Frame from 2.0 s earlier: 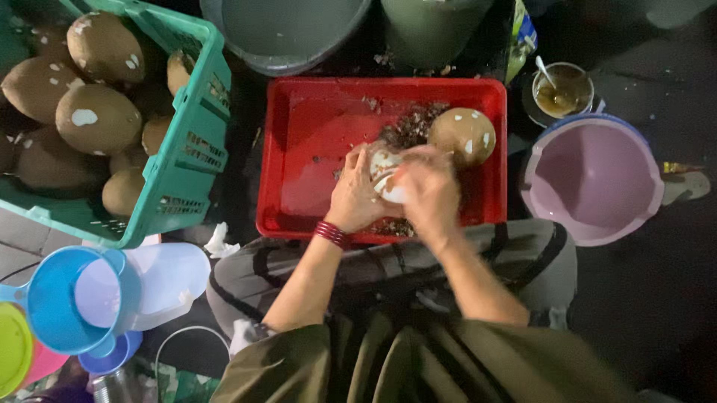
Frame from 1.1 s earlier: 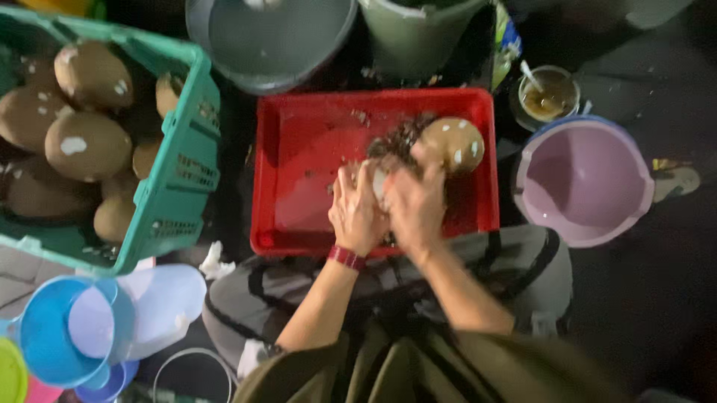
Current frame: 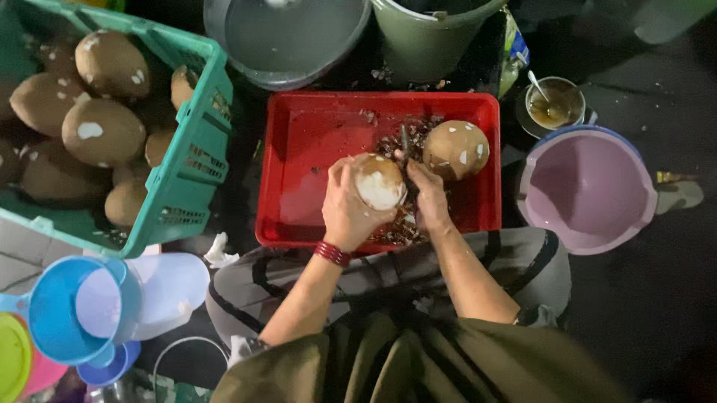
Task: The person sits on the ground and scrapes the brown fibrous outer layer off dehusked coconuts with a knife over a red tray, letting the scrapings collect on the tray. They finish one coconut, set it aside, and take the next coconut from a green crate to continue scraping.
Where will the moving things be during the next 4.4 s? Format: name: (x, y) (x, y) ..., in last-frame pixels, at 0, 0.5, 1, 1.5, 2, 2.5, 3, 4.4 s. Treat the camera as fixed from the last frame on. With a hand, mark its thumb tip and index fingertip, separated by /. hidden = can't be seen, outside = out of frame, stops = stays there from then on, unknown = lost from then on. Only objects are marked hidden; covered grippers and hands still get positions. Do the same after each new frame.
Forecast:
small dark peeling knife: (404, 146) (397, 158) (390, 171) (381, 186) (400, 145) hidden hidden hidden
left hand: (390, 210)/(365, 155) (391, 213)/(374, 158) (389, 196)/(375, 157) (392, 198)/(382, 151) (395, 215)/(380, 157) (399, 217)/(387, 159) (403, 213)/(376, 158) (409, 216)/(384, 157)
right hand: (414, 162)/(402, 153) (401, 171)/(390, 172) (397, 179)/(398, 167) (394, 191)/(395, 178) (397, 161)/(388, 157) (418, 160)/(411, 156) (397, 168)/(391, 165) (404, 173)/(403, 169)

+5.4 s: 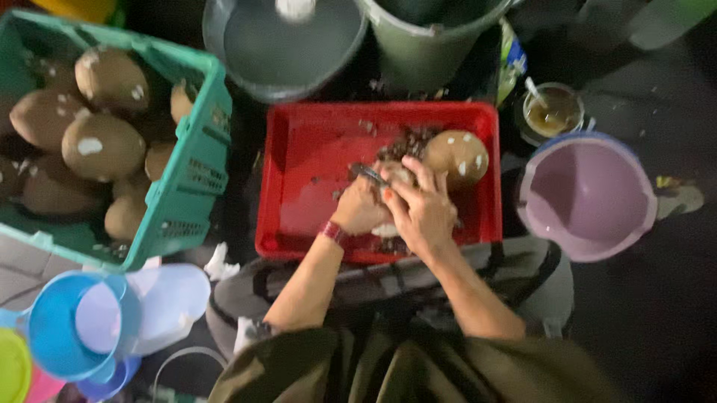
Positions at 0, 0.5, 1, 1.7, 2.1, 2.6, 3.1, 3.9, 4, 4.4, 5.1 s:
partly peeled coconut: (390, 196) (388, 201) (390, 193) (390, 195) (392, 203) (385, 199) (386, 198) (377, 200) (382, 207) (378, 205) (382, 212)
small dark peeling knife: (372, 177) (417, 153) hidden hidden (406, 154) (418, 155) hidden hidden hidden (397, 173) (380, 168)
left hand: (407, 205)/(406, 169) (386, 237)/(387, 170) (400, 216)/(383, 171) (402, 225)/(384, 171) (400, 231)/(390, 176) (405, 232)/(371, 178) (403, 213)/(376, 162) (389, 232)/(375, 180) (392, 232)/(378, 179) (388, 238)/(372, 181) (388, 241)/(377, 180)
right hand: (397, 189)/(399, 173) (418, 178)/(410, 169) (399, 184)/(399, 179) (399, 182)/(402, 181) (406, 176)/(399, 169) (420, 171)/(406, 170) (391, 187)/(395, 176) (397, 190)/(393, 192) (402, 184)/(389, 193) (397, 181)/(392, 179) (395, 179)/(395, 171)

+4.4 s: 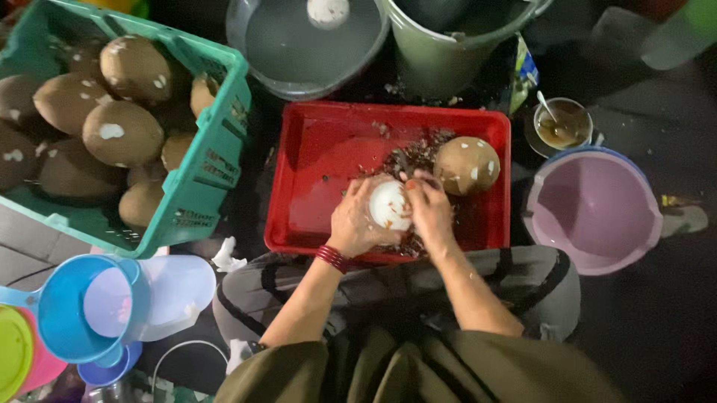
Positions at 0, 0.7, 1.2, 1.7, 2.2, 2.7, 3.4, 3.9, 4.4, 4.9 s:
small dark peeling knife: (410, 176) (393, 170) (425, 169) (417, 180) (425, 179) (429, 164) (423, 172) (419, 169) (415, 165) hidden
left hand: (398, 239)/(385, 182) (398, 242)/(391, 181) (410, 246)/(377, 188) (406, 240)/(396, 183) (412, 239)/(379, 191) (409, 242)/(359, 184) (402, 230)/(369, 177) (411, 210)/(400, 170) (412, 230)/(390, 178) (416, 233)/(394, 176)
right hand: (410, 183)/(405, 181) (408, 181)/(407, 174) (426, 184)/(415, 182) (412, 184)/(413, 172) (432, 185)/(422, 183) (436, 181)/(426, 176) (430, 177)/(430, 189) (398, 203)/(397, 190) (416, 178)/(406, 173) (414, 180)/(411, 172)

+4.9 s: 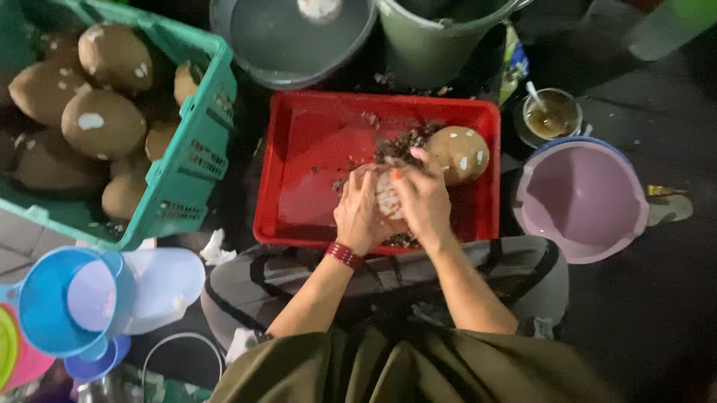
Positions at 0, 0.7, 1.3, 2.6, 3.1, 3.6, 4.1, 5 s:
partly peeled coconut: (389, 195) (385, 188) (392, 187) (399, 192) (401, 189) (403, 169) (411, 154) (321, 64)
left hand: (404, 222)/(382, 165) (393, 219)/(373, 168) (397, 223)/(385, 162) (357, 208)/(365, 187) (394, 225)/(368, 178) (332, 195)/(321, 176) (336, 195)/(323, 157) (306, 49)/(297, 41)
right hand: (402, 169)/(399, 162) (410, 173)/(424, 157) (417, 175)/(418, 160) (434, 181)/(403, 148) (424, 181)/(411, 148) (416, 184)/(430, 130) (421, 150)/(420, 136) (336, 57)/(340, 53)

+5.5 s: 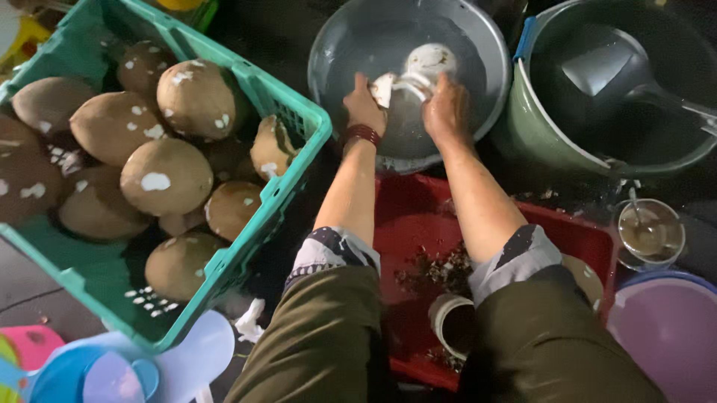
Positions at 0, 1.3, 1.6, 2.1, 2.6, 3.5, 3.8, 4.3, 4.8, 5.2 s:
partly peeled coconut: (403, 90) (603, 272) (712, 341) (656, 377) outside outside (652, 360) (630, 373) stops
white peeled coconut: (430, 64) (430, 64) (430, 64) (430, 64) (430, 64) (430, 64) (430, 64) (430, 64) (430, 64) (425, 83)
pink plastic basin: (668, 339) (668, 339) (668, 339) (677, 343) outside outside stops
left hand: (380, 81)/(371, 81) (506, 293)/(493, 230) (434, 307)/(440, 267) (421, 272)/(416, 243) (436, 266)/(437, 245) (409, 278)/(414, 257) (419, 274)/(423, 254) (400, 254)/(400, 228) (374, 235)/(375, 210) (390, 236)/(387, 213)
right hand: (431, 82)/(436, 75) (593, 257)/(590, 235) (683, 337)/(674, 326) (635, 355)/(643, 360) outside outside (660, 362)/(637, 348) (532, 222)/(518, 210) (432, 110)/(443, 41) (404, 99)/(418, 49)

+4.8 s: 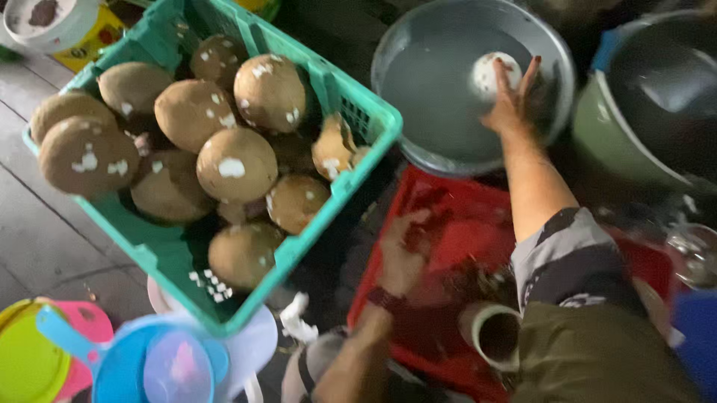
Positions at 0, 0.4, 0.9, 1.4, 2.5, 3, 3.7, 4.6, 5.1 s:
white peeled coconut: (495, 75) (482, 93) (467, 194) (427, 258) (426, 242) (424, 253) (419, 253) (448, 294) (435, 294)
large long-bladed knife: hidden hidden hidden hidden (522, 182) (560, 273) (462, 260) (493, 293) (453, 304)
brown coconut with white nicks: (612, 304) (612, 304) (612, 304) (591, 299) (601, 312) stops
left hand: (420, 239)/(424, 214) (434, 241)/(433, 218) (393, 173)/(441, 160) (375, 236)/(404, 216) (376, 229)/(413, 213) (386, 242)/(414, 223) (375, 233)/(410, 216) (399, 249)/(442, 240) (383, 250)/(427, 239)
right hand: (482, 120)/(500, 54) (456, 108)/(474, 60) (453, 222)/(481, 168) (576, 282)/(609, 256) (522, 194)/(538, 177) (565, 285)/(549, 278) (490, 311)/(485, 301) (503, 362)/(486, 363) (485, 372)/(482, 356)

